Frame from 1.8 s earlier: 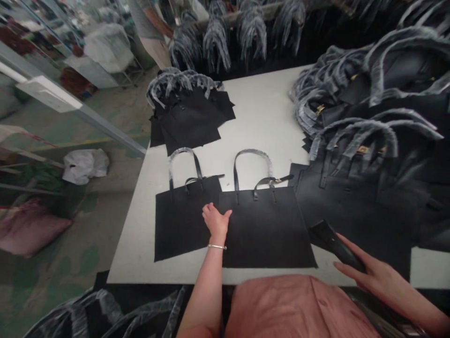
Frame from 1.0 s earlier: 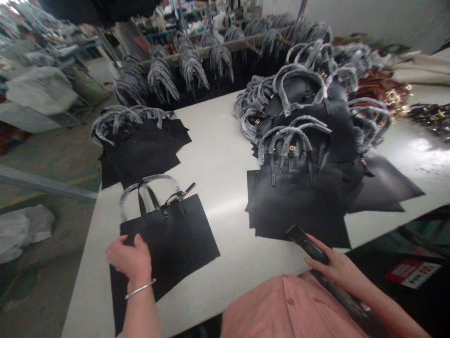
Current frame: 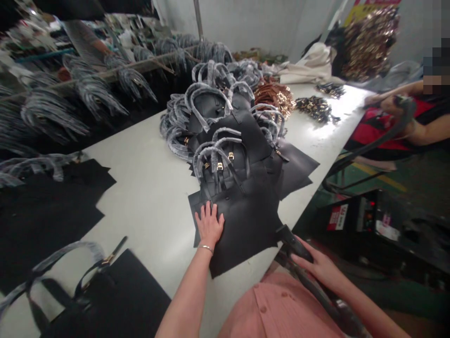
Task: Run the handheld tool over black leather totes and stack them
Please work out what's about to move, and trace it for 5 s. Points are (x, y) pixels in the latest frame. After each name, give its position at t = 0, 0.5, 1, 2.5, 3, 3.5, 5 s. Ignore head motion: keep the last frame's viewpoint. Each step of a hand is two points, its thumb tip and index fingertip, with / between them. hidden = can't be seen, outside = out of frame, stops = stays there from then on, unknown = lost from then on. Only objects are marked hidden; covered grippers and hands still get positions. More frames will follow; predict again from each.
black handheld trimmer tool with hose: (294, 244) (291, 240) (289, 227) (235, 229) (207, 236) (203, 224) (194, 250)
black leather tote panel with gold buckle: (243, 225) (236, 239) (230, 234) (236, 255) (239, 249) (241, 244) (228, 257)
left hand: (221, 215)/(216, 205) (250, 238)/(249, 222) (259, 239)/(257, 223) (254, 248)/(253, 244) unknown
right hand: (295, 254)/(295, 237) (292, 245)/(290, 235) (285, 231)/(284, 227) (233, 233)/(234, 222) (206, 241)/(206, 229) (202, 229)/(207, 218) (191, 258)/(197, 240)

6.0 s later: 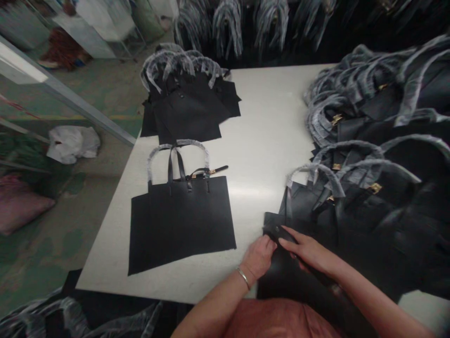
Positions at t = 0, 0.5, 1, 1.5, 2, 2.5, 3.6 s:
black handheld trimmer tool with hose: (281, 237) (276, 231) (285, 217) (292, 235) (293, 236) (293, 238) (286, 232)
black leather tote panel with gold buckle: (313, 270) (305, 260) (302, 252) (312, 269) (307, 259) (303, 250) (311, 271)
left hand: (274, 247)/(274, 248) (279, 242)/(286, 238) (288, 230)/(291, 225) (263, 215)/(268, 217) unknown
right hand: (279, 236)/(279, 226) (279, 240)/(279, 224) (287, 228)/(290, 211) (291, 240)/(291, 226) unknown

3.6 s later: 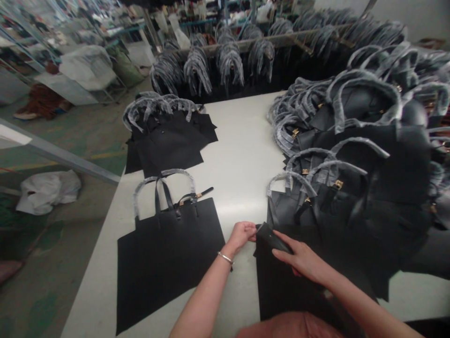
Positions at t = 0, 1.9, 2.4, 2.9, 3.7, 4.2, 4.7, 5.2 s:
black handheld trimmer tool with hose: (274, 241) hidden hidden (362, 281) (320, 266) (321, 270) (314, 261) (311, 247)
black leather tote panel with gold buckle: (304, 276) (312, 228) (314, 246) (316, 272) (304, 284) (305, 282) (305, 279) (304, 279)
left hand: (260, 229)/(258, 231) (313, 209)/(316, 202) outside (328, 248)/(322, 259) (298, 257)/(295, 251) (298, 257)/(297, 252) (292, 255)/(292, 249) (286, 255)/(283, 246)
right hand: (275, 246)/(272, 231) (352, 285)/(341, 264) unknown

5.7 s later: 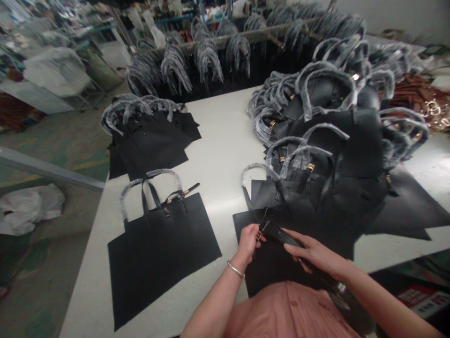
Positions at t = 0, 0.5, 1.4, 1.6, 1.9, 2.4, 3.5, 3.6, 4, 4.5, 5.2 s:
black handheld trimmer tool with hose: (283, 237) (290, 217) (309, 237) (308, 236) (302, 228) (345, 238) (346, 237) (322, 233) (288, 222) (287, 221) (280, 228)
black leather tote panel with gold buckle: (280, 252) (280, 249) (284, 251) (286, 252) (287, 252) (287, 247) (277, 235) (271, 234) (269, 249) stops
left hand: (259, 223)/(263, 231) (263, 223)/(267, 229) (265, 214)/(266, 223) (269, 216)/(270, 223) (276, 223)/(278, 230) (292, 208)/(287, 200) (243, 195)/(239, 191) (249, 205)/(246, 195) (274, 251)/(274, 237) (276, 252)/(275, 238) (276, 253)/(279, 244)
right hand: (284, 242)/(279, 229) (289, 224)/(285, 214) (312, 243)/(305, 230) (312, 243)/(303, 228) (307, 237)/(298, 221) (345, 241)/(344, 230) (350, 248)/(347, 234) (326, 242)/(324, 229) (287, 223)/(287, 216) (286, 224)/(287, 219) (280, 229)/(279, 223)

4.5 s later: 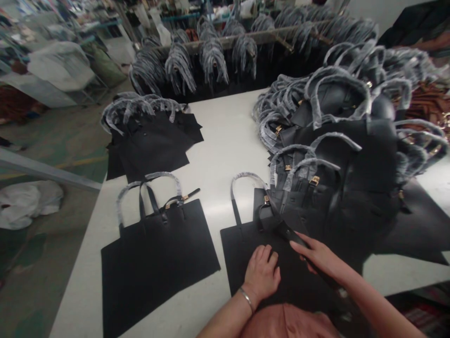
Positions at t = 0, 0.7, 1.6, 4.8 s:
black handheld trimmer tool with hose: (292, 237) (284, 245) (263, 245) (378, 265)
black leather tote panel with gold buckle: (271, 263) (271, 264) (273, 262) (191, 226)
left hand: (279, 269)/(278, 254) (280, 271)/(282, 260) (280, 272)/(281, 266) (381, 313)/(375, 280)
right hand: (292, 240)/(291, 233) (285, 247)/(283, 237) (261, 249)/(261, 238) (381, 270)/(373, 256)

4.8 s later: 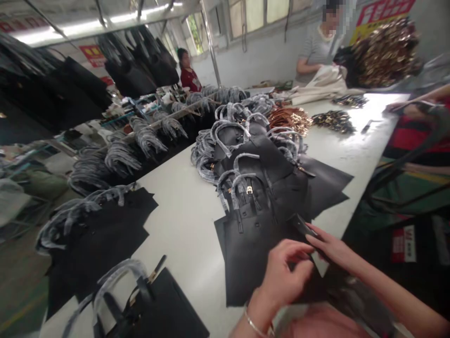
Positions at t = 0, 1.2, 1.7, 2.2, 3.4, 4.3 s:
black handheld trimmer tool with hose: (307, 231) (284, 223) (273, 232) (259, 235) (242, 237) (250, 248)
black leather tote panel with gold clasp: (264, 255) (281, 264) (271, 255) (261, 241) (270, 256) (274, 264)
left hand: (308, 271)/(298, 246) (300, 272)/(289, 246) (299, 274)/(289, 246) (296, 259)/(292, 240) (275, 270)/(269, 253) (232, 248)/(229, 250)
right hand: (306, 234)/(304, 225) (281, 220)/(279, 215) (269, 231)/(268, 228) (257, 233)/(255, 226) (239, 239)/(240, 232) (249, 247)/(248, 241)

